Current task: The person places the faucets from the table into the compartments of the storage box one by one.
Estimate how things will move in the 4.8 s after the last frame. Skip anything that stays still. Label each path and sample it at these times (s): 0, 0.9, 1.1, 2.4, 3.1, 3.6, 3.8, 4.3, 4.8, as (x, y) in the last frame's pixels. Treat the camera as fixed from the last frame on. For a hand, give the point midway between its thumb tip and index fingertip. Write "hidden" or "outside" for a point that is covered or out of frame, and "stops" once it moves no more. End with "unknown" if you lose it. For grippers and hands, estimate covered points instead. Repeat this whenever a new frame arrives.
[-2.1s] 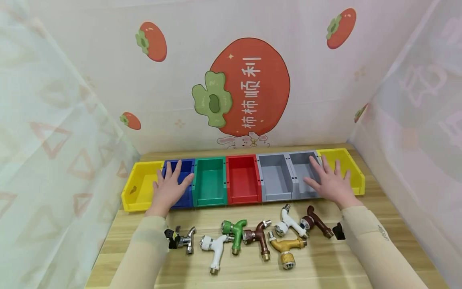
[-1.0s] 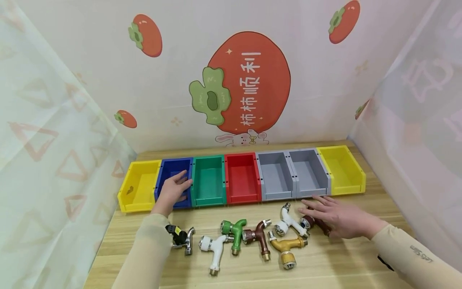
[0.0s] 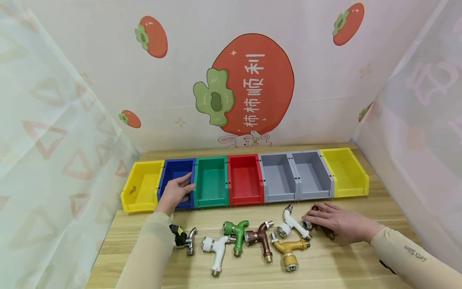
brown faucet: (319, 222) (338, 184) (344, 178) (345, 171) (341, 178) (343, 173) stops
right hand: (316, 228) (331, 191) (339, 185) (338, 176) (330, 177) (311, 196) (304, 209) (292, 228) (293, 234)

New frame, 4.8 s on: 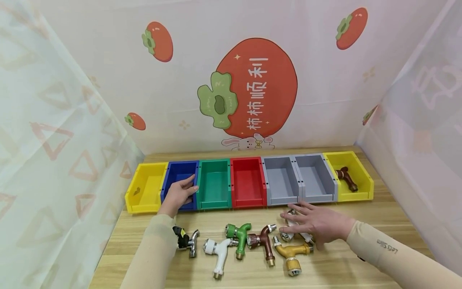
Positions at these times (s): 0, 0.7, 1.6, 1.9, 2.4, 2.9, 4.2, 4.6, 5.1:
white faucet: (295, 227) (296, 227) (298, 214) (298, 209) (302, 193) (309, 180) (314, 175) stops
right hand: (296, 238) (294, 233) (295, 225) (295, 220) (299, 204) (306, 190) (313, 184) (311, 185) (309, 183)

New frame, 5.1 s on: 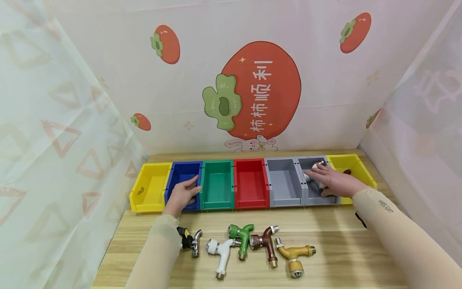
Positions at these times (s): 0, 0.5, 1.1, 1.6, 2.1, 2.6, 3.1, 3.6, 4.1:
golden yellow faucet: (295, 254) (295, 254) (295, 254) (295, 254) (293, 254) (295, 245) (293, 242) (293, 239) (292, 225)
right hand: (312, 185) (313, 190) (301, 217) (294, 248) (297, 259) (297, 245) (296, 247) (295, 246) (292, 228)

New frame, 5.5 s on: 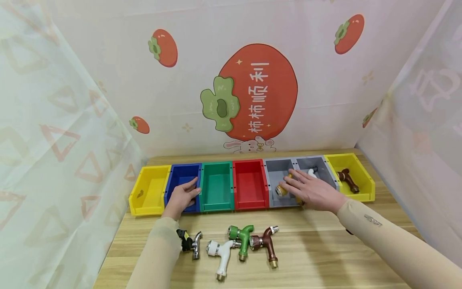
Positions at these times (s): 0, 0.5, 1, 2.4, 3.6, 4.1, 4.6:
right hand: (289, 195) (287, 193) (286, 191) (282, 189) (273, 200) (265, 228) (260, 252)

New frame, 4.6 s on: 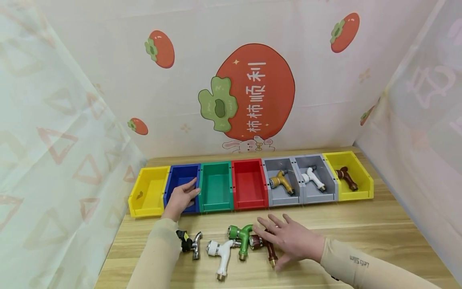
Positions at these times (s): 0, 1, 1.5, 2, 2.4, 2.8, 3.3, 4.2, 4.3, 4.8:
brown faucet with chrome tip: (266, 242) (268, 239) (268, 234) (266, 217) (261, 206) (257, 197) (254, 189) (252, 183) stops
right hand: (260, 251) (262, 249) (263, 242) (261, 226) (256, 215) (252, 204) (249, 198) (246, 192) stops

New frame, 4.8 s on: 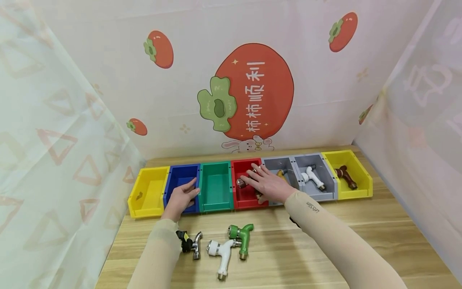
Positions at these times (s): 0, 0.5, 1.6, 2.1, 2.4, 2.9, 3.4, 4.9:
right hand: (247, 191) (247, 191) (246, 194) (252, 186) (262, 177) (263, 184) (265, 188) (265, 188)

